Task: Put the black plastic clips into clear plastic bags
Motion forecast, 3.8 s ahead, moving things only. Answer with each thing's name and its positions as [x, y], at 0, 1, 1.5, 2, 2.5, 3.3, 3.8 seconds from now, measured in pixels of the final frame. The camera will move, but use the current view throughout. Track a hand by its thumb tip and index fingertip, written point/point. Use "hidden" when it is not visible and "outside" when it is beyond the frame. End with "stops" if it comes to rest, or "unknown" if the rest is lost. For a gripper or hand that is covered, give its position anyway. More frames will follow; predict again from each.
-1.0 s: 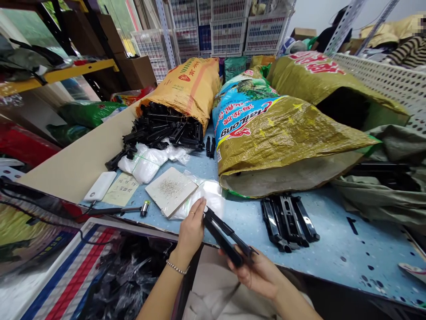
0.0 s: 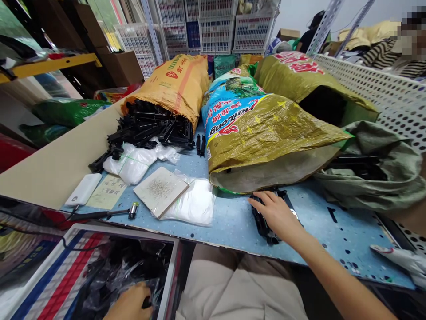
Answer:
black plastic clip set: [264, 222] [236, 201] [226, 203] [225, 207] [226, 209] [209, 183] [212, 180]
right hand: [258, 212]/[245, 206] [237, 207]/[230, 205] [228, 209]/[221, 209] [227, 212]/[220, 213] [228, 214]/[221, 215] [207, 188]/[204, 191] [212, 188]/[207, 191]

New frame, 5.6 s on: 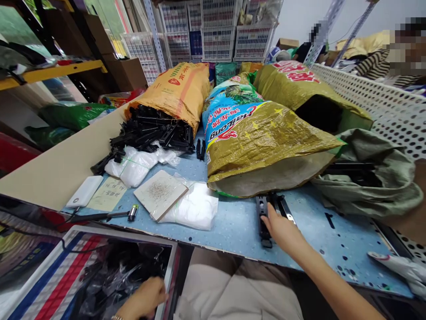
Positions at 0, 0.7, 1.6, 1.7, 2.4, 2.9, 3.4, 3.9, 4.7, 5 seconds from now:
black plastic clip set: [264, 221] [247, 227] [212, 198] [210, 201] [220, 196] [220, 197] [227, 201] [229, 226] hidden hidden
black plastic clip set: [284, 211] [284, 211] [284, 211] [284, 211] [284, 211] [284, 211] [284, 211] [284, 211] [282, 218] [255, 219]
clear plastic bag: hidden [201, 204] [195, 205] [195, 203] [199, 206] [199, 205] [204, 204] [223, 215] hidden hidden
left hand: [175, 289]/[172, 296] [199, 208]/[203, 212] [198, 204]/[197, 207] [201, 206]/[197, 209] [197, 204]/[191, 211] [189, 210]/[192, 209] [192, 211]/[203, 198] [221, 251]/[236, 223] unknown
right hand: [265, 217]/[268, 208] [245, 211]/[241, 211] [213, 208]/[208, 205] [210, 210]/[207, 208] [218, 206]/[217, 208] [222, 206]/[221, 208] [231, 208]/[227, 211] [229, 232]/[226, 239] [286, 229]/[283, 229] [258, 229]/[251, 224]

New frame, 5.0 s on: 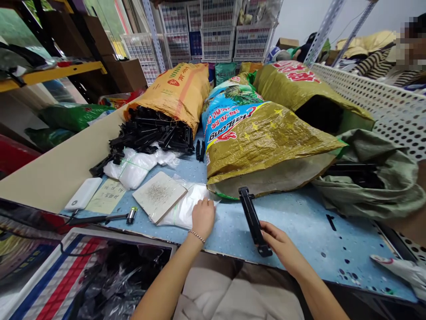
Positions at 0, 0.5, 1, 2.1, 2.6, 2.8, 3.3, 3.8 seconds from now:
black plastic clip set: [254, 221] [211, 201] [231, 217] hidden hidden hidden hidden hidden
black plastic clip set: hidden hidden hidden hidden hidden hidden [246, 191] [250, 239]
clear plastic bag: [202, 201] [201, 210] [206, 210] hidden hidden hidden hidden hidden
left hand: [218, 207]/[217, 208] [206, 211]/[204, 213] [195, 217]/[204, 208] unknown
right hand: [257, 231]/[250, 225] [215, 212]/[211, 213] [230, 229]/[224, 235] [230, 201]/[228, 199] unknown

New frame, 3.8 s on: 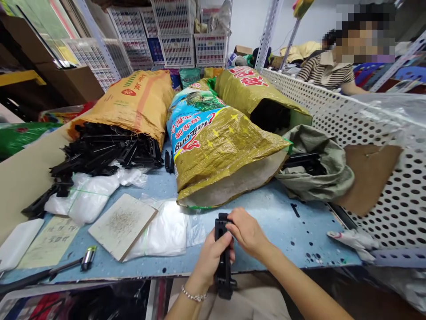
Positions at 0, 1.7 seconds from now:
black plastic clip set: [224, 253] [228, 231]
left hand: [228, 230]/[228, 235] [221, 221]/[220, 210]

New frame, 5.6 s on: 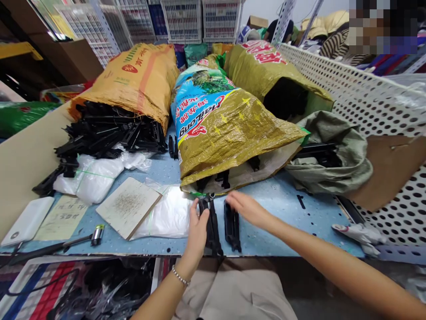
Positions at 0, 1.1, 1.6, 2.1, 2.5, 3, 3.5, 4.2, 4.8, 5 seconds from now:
black plastic clip set: [232, 226] [254, 219] stops
black plastic clip set: [211, 226] [239, 224] stops
black plastic clip set: hidden [222, 234] [329, 146] [319, 145] [322, 148] stops
black plastic clip set: hidden hidden hidden hidden [233, 218] [225, 231] [211, 222] [220, 219] [230, 216] [220, 226]
black plastic clip set: hidden hidden hidden hidden hidden hidden hidden [235, 225] [219, 229] [202, 226]
left hand: [211, 211]/[203, 200] [223, 220]/[228, 214] [229, 196]/[228, 187] [204, 177]/[204, 173] [236, 219]/[236, 203] [226, 212]/[231, 215] [211, 209]/[201, 198] [231, 205]/[224, 193] [218, 209]/[217, 203] [206, 210]/[192, 198]
right hand: [223, 201]/[227, 207] [233, 213]/[232, 204] [302, 168]/[328, 146] [327, 149]/[338, 135] [243, 213]/[239, 191] [237, 199]/[236, 205] [234, 195]/[233, 201] [244, 235]/[237, 216] [225, 252]/[225, 253] [227, 219]/[226, 224]

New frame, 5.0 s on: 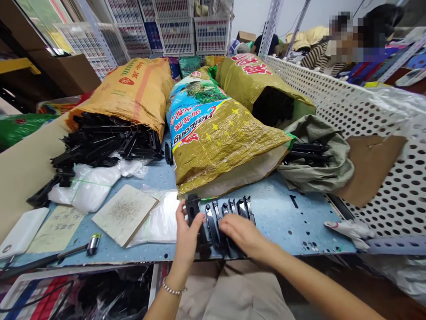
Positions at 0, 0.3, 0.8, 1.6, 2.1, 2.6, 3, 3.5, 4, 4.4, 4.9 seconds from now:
black plastic clip set: [247, 215] [247, 215] [247, 215] [247, 215] [247, 215] [251, 214] [267, 218] stops
black plastic clip set: hidden hidden hidden [207, 231] [198, 240] [196, 234] [212, 257] [229, 221] [193, 217] [188, 217] [190, 214]
clear plastic bag: hidden hidden hidden hidden hidden hidden hidden [184, 218] [171, 215] stops
left hand: [202, 212]/[188, 201] [203, 216]/[195, 205] [197, 219]/[194, 206] [217, 233]/[215, 217] [204, 222]/[206, 216] [190, 214]/[202, 223] [207, 226]/[214, 239] [190, 222]/[190, 225] [187, 223]/[185, 226] [189, 227]/[183, 229] [182, 221]/[184, 222]

